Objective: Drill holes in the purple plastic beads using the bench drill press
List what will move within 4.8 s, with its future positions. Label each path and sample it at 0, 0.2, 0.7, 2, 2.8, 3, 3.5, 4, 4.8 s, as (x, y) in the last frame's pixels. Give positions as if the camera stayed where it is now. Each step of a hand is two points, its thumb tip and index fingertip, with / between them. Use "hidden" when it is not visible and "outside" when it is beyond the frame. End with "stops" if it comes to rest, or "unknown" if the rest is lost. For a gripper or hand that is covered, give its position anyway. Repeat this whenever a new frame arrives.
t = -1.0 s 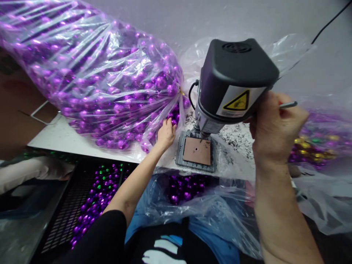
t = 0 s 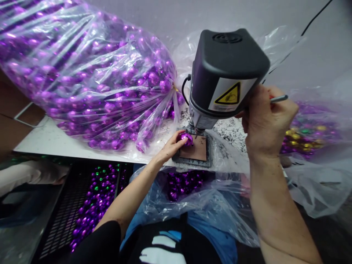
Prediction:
drill press feed lever with red grip: (273, 100) (273, 100) (272, 101) (241, 141) (277, 85) (279, 84) (276, 90) (275, 89) (275, 83)
shiny purple bead: (186, 139) (188, 140) (195, 142) (195, 143) (192, 145) (187, 171) hidden hidden hidden
left hand: (187, 138)/(187, 131) (191, 142)/(188, 133) (199, 148)/(195, 136) (199, 148)/(195, 138) (197, 151)/(192, 139) (193, 177)/(191, 160) (116, 136)/(107, 134) (134, 135)/(135, 130) (166, 124)/(173, 125)
right hand: (258, 82)/(247, 107) (258, 82)/(249, 107) (257, 83)/(248, 107) (230, 135)/(228, 129) (263, 70)/(242, 99) (261, 72)/(244, 98) (263, 74)/(247, 104) (260, 75)/(248, 102) (259, 71)/(249, 98)

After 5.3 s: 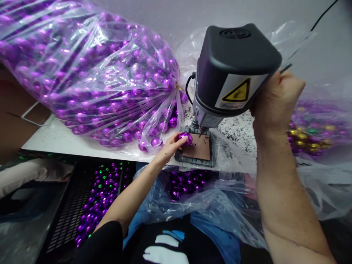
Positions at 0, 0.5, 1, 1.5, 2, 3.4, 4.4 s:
drill press feed lever with red grip: (282, 71) (282, 71) (283, 73) (264, 135) (252, 141) (284, 113) (282, 100)
shiny purple bead: (186, 139) (194, 140) (198, 142) (198, 143) (199, 143) (194, 175) hidden
shiny purple bead: (156, 142) (156, 142) (156, 142) (156, 142) (156, 142) (156, 142) (184, 143)
left hand: (188, 136)/(187, 134) (199, 145)/(194, 133) (203, 148)/(199, 136) (203, 147)/(199, 136) (204, 147)/(198, 136) (196, 168)/(192, 147) (182, 138)/(188, 140)
right hand: (265, 55)/(264, 90) (270, 51)/(262, 90) (273, 57)/(263, 94) (249, 123)/(240, 125) (243, 128)/(237, 130) (259, 100)/(251, 111) (257, 87)/(252, 106)

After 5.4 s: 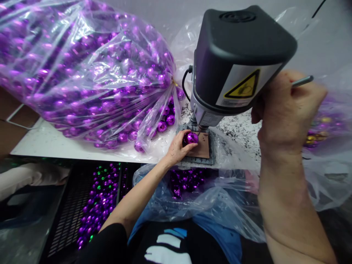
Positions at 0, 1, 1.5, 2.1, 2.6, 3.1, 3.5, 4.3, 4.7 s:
drill press feed lever with red grip: (294, 83) (254, 131) (257, 133) (253, 140) (246, 138) (281, 114) (282, 107) (283, 100) (285, 100)
shiny purple bead: (191, 139) (197, 139) (197, 140) (197, 140) (197, 140) (197, 140) (183, 164) hidden hidden
shiny purple bead: (162, 126) (162, 126) (162, 126) (162, 126) (162, 126) (162, 126) (162, 126) (176, 139) (190, 141)
left hand: (196, 143)/(192, 132) (200, 145)/(197, 135) (200, 145)/(197, 135) (201, 145)/(196, 136) (203, 146)/(196, 135) (202, 145)/(197, 134) (194, 171)/(186, 150) (174, 134)/(179, 131) (197, 147)/(189, 131)
right hand: (269, 69)/(265, 99) (262, 119)/(243, 126) (254, 123)/(240, 129) (247, 131)/(235, 131) (236, 137)/(232, 131) (279, 94)/(250, 112) (278, 84)/(253, 106) (282, 77)/(256, 103) (276, 84)/(257, 104)

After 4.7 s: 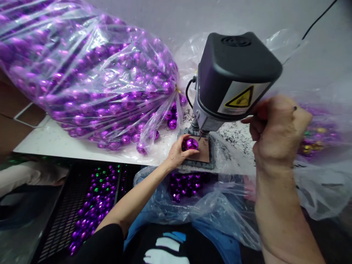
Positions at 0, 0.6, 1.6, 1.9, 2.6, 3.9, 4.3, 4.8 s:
drill press feed lever with red grip: (278, 110) (276, 113) (248, 143) (247, 144) (278, 112) (274, 114) (274, 114) (274, 117)
shiny purple bead: (173, 124) (173, 124) (173, 124) (173, 124) (173, 124) (180, 136) (188, 142) (197, 144)
left hand: (198, 151)/(190, 136) (201, 149)/(199, 138) (202, 149)/(198, 139) (202, 149)/(198, 139) (202, 151)/(196, 140) (178, 133)/(179, 131) (194, 147)/(188, 136) (202, 150)/(197, 137)
right hand: (270, 96)/(254, 113) (267, 100)/(252, 115) (241, 139)/(234, 136) (237, 141)/(232, 137) (275, 90)/(251, 113) (270, 94)/(249, 113) stops

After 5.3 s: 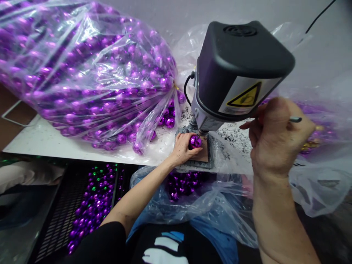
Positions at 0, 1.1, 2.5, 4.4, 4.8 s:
drill press feed lever with red grip: (279, 118) (254, 143) (292, 104) hidden (290, 105)
shiny purple bead: (195, 142) (197, 144) (187, 148) hidden hidden
shiny purple bead: (171, 122) (171, 122) (171, 122) (195, 143) (197, 144)
left hand: (201, 148)/(197, 136) (202, 148)/(198, 139) (195, 154)/(189, 141) (200, 149)/(196, 137) (201, 150)/(197, 138)
right hand: (273, 96)/(252, 116) (246, 134)/(235, 133) (282, 80)/(252, 106) unknown

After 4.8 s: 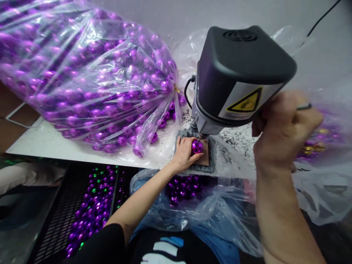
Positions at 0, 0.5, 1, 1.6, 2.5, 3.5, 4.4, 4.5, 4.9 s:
drill press feed lever with red grip: (291, 109) (254, 144) (248, 147) (260, 137) (295, 98) (295, 95) (295, 96) (296, 96) (253, 144)
shiny purple bead: hidden hidden hidden hidden (153, 135) (179, 144) (198, 146) stops
left hand: (201, 153)/(197, 140) (201, 153)/(197, 141) (201, 152)/(197, 141) (201, 152)/(196, 141) (155, 138)/(154, 131) (178, 141)/(181, 135) (203, 153)/(199, 139) stops
right hand: (280, 90)/(259, 114) (250, 138)/(238, 137) (244, 144)/(236, 139) (265, 129)/(244, 128) (273, 85)/(268, 113) (276, 80)/(263, 107) (279, 79)/(266, 109) (280, 81)/(266, 111) (249, 137)/(238, 136)

